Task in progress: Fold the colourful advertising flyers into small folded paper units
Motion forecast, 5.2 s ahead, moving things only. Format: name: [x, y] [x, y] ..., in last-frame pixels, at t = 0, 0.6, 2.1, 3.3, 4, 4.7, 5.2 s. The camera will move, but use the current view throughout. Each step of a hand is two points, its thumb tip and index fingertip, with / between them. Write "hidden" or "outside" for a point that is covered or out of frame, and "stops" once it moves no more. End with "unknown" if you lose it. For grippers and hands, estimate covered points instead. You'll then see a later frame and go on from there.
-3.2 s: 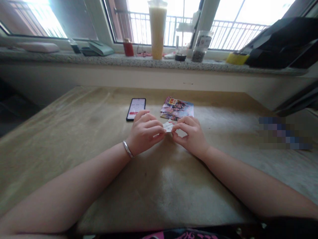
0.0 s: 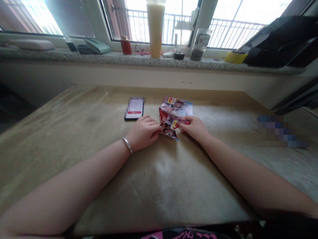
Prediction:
left hand: [159, 133]/[162, 132] [163, 140]/[166, 134] [161, 143]/[172, 139] [160, 134]/[160, 126] [163, 131]/[163, 125] [163, 128]/[164, 119] [163, 133]/[166, 121]
right hand: [177, 124]/[180, 126] [176, 127]/[179, 129] [176, 128]/[176, 122] [176, 128]/[174, 125] [175, 128]/[176, 127] [171, 128]/[172, 125] [175, 129]/[169, 123]

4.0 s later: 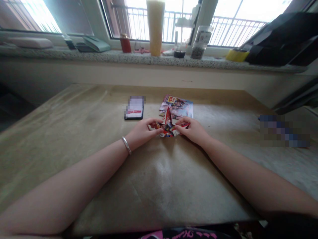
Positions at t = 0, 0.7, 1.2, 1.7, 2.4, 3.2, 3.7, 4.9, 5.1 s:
folded colourful flyer piece: [168, 126] [168, 124] [169, 124] [168, 123] [166, 122] stops
left hand: [163, 130]/[163, 124] [163, 127]/[164, 118] [163, 132]/[166, 120] [162, 129]/[163, 116] [162, 124]/[161, 113] [161, 124]/[160, 118] [162, 121]/[161, 121] [167, 130]/[165, 122] [167, 131]/[165, 123]
right hand: [175, 127]/[176, 127] [172, 128]/[172, 124] [175, 129]/[170, 122] [174, 124]/[170, 125] [173, 123]/[178, 118] [171, 121]/[176, 123] [171, 123]/[173, 124] [165, 128]/[169, 124] [164, 128]/[168, 125]

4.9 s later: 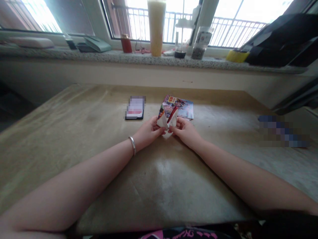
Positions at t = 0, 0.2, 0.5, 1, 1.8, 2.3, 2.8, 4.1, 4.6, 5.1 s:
folded colourful flyer piece: [167, 121] [166, 120] [167, 120] [166, 121] [167, 122] [167, 124] [167, 127] stops
left hand: [168, 130]/[166, 122] [168, 131]/[166, 123] [169, 132]/[167, 122] [169, 129]/[168, 124] [168, 133]/[169, 124] [167, 123]/[164, 123] [167, 125]/[164, 122] [166, 129]/[167, 129] [166, 130]/[167, 130] [170, 128]/[167, 128]
right hand: [166, 128]/[169, 124] [165, 128]/[168, 125] [164, 131]/[169, 126] [164, 133]/[167, 126] [167, 135]/[165, 125] [165, 131]/[165, 128] [168, 126]/[173, 128] [171, 131]/[171, 130] [171, 131]/[170, 131] [171, 128]/[172, 128]

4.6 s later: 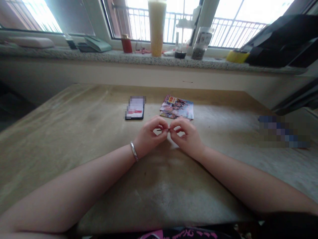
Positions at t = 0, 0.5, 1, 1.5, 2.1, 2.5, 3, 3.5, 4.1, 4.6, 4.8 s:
left hand: [166, 130]/[167, 130] [171, 128]/[167, 128] [170, 127]/[166, 123] [171, 127]/[168, 124] [168, 129]/[168, 123] [164, 130]/[167, 118] [165, 135]/[168, 129] [164, 136]/[168, 132] [164, 138]/[167, 134] [162, 139]/[166, 133] [162, 136]/[165, 133]
right hand: [172, 132]/[170, 131] [171, 129]/[172, 129] [169, 127]/[170, 125] [169, 126]/[168, 122] [169, 128]/[165, 121] [169, 130]/[165, 120] [168, 132]/[168, 127] [165, 138]/[167, 129] [165, 144]/[168, 130] [168, 138]/[166, 131] [169, 137]/[166, 129]

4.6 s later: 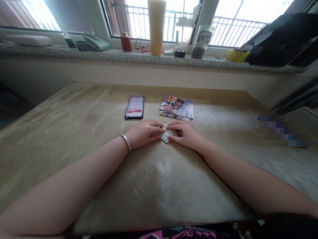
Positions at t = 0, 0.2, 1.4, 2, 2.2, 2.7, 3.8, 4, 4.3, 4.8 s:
left hand: [162, 138]/[166, 132] [162, 135]/[165, 132] [160, 137]/[167, 135] [158, 140]/[166, 136] [157, 140]/[164, 137] [157, 140]/[163, 138] [159, 140]/[165, 133] [157, 138]/[165, 134] [158, 138]/[161, 139] [161, 135]/[163, 133]
right hand: [168, 137]/[166, 130] [168, 136]/[165, 128] [168, 131]/[163, 129] [171, 136]/[165, 136] [174, 137]/[169, 138] [173, 136]/[169, 134] [169, 133]/[165, 129] [170, 137]/[166, 135] stops

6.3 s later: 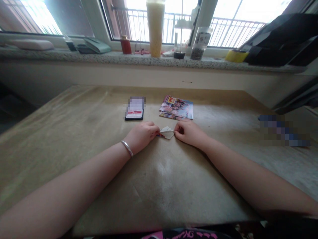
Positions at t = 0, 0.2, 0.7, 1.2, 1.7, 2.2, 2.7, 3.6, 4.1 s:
left hand: [157, 133]/[158, 135] [157, 132]/[158, 134] [158, 133]/[161, 129] [160, 133]/[160, 134] [156, 133]/[155, 134] [153, 133]/[151, 134] [155, 134]/[157, 135] [159, 135]/[161, 138] [159, 134]/[160, 134]
right hand: [176, 132]/[176, 133] [171, 133]/[170, 129] [172, 133]/[171, 131] [169, 133]/[170, 135] [175, 136]/[175, 136] [176, 135]/[176, 137] [172, 136]/[171, 136] [170, 135]/[172, 136] [172, 131]/[173, 130]

